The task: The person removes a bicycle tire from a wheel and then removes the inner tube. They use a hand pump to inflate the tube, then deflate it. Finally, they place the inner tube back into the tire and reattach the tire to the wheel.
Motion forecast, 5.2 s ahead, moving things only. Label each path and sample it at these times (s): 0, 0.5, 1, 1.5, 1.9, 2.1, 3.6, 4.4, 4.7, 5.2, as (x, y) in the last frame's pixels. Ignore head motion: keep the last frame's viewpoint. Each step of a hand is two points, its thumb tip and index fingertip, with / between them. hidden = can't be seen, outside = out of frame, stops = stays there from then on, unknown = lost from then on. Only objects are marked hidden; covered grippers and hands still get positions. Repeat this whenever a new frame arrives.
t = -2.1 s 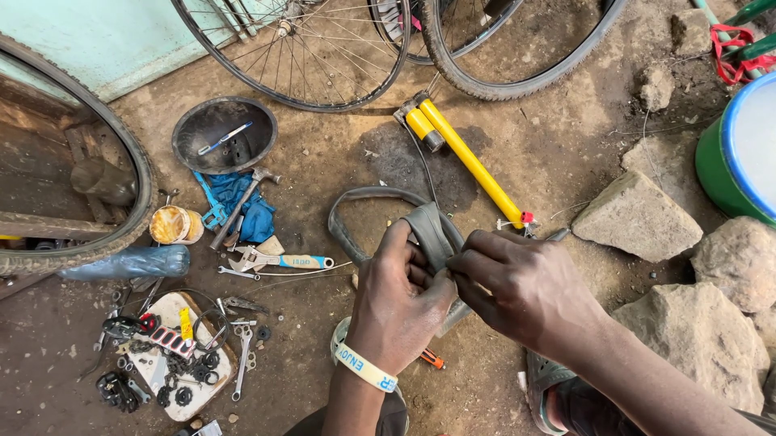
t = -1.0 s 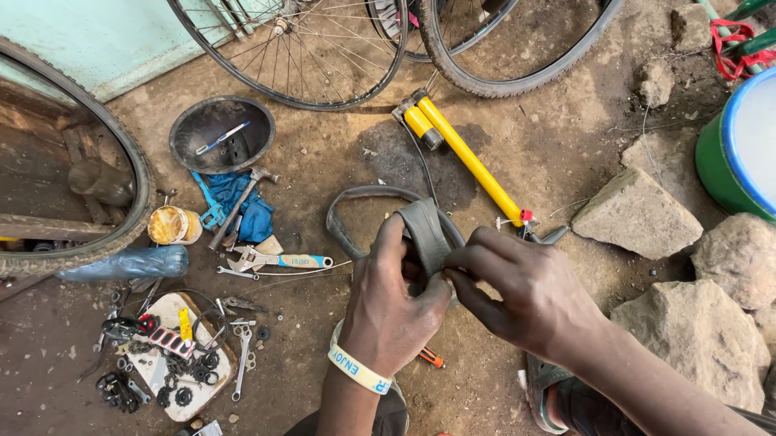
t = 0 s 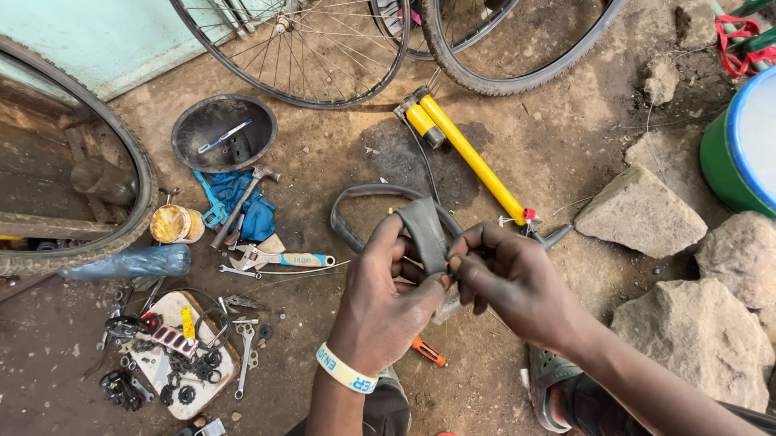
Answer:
grey rubber inner tube: (424, 233) (437, 244) (440, 231) (429, 224) (432, 221) (431, 221) (435, 228) (432, 228) (430, 222) (431, 231)
left hand: (443, 280)/(436, 236) (452, 297)/(435, 272) (456, 284)/(448, 226) (451, 265)/(437, 238) (451, 259)/(441, 236) (450, 259)/(439, 236) (452, 265)/(436, 252) (436, 248)/(438, 218) (435, 249)/(437, 210) (451, 242)/(418, 196)
right hand: (454, 264)/(452, 265) (458, 288)/(462, 286) (467, 263)/(465, 265) (464, 253)/(465, 254) (464, 250)/(474, 265) (467, 252)/(477, 262) (480, 265)/(472, 265) (483, 246)/(488, 247) (479, 245)/(457, 248) (466, 254)/(469, 268)

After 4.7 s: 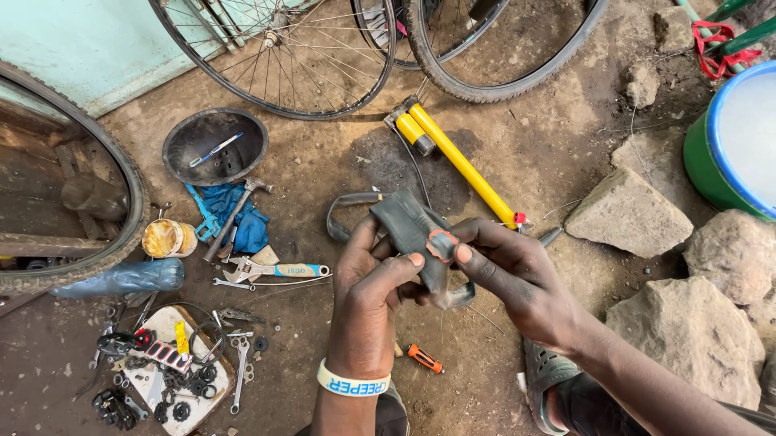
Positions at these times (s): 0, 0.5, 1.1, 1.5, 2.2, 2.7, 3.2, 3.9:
grey rubber inner tube: (412, 230) (414, 238) (410, 230) (403, 250) (386, 247) (412, 231) (419, 228) (428, 243)
left hand: (417, 256)/(419, 218) (433, 249)/(401, 205) (407, 239)/(387, 198) (371, 236)/(364, 206) (326, 220)/(323, 196) (402, 226)/(399, 220) (425, 223)/(401, 220) (399, 218)/(368, 230)
right hand: (460, 251)/(440, 254) (448, 260)/(452, 274) (458, 267)/(449, 256) (434, 286)/(435, 263) (420, 318)/(430, 287) (431, 260)/(439, 255) (442, 248)/(455, 251) (434, 283)/(438, 220)

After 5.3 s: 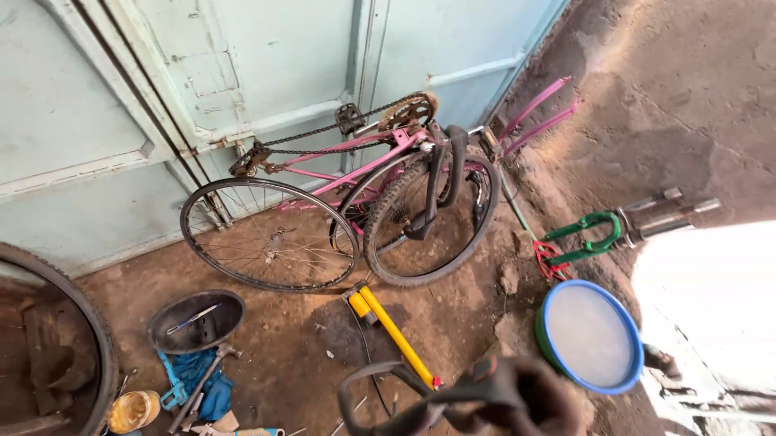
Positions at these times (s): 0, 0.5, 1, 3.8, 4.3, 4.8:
grey rubber inner tube: (443, 394) (475, 245) (464, 188) (437, 191) stops
bare spoked bicycle wheel without tire: (272, 240) (272, 240) (272, 240) (277, 237) (267, 252) (307, 325)
right hand: (490, 398)/(486, 372) (518, 185)/(509, 167) (510, 146)/(504, 133) (292, 224)/(312, 190) (267, 256)/(268, 242) (305, 403)/(313, 419)

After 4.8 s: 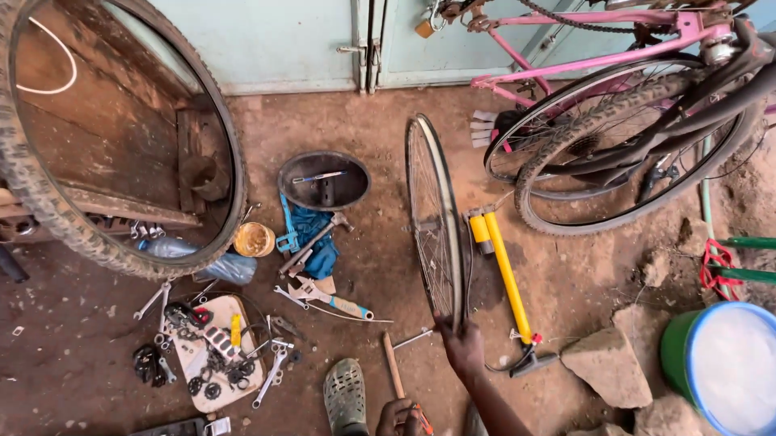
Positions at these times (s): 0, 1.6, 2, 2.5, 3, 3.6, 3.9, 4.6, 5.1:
bare spoked bicycle wheel without tire: (434, 225) outside hidden hidden hidden outside hidden outside outside
right hand: (436, 309)/(438, 327) outside outside outside outside outside outside (517, 397)/(523, 379) (508, 355)/(506, 347)

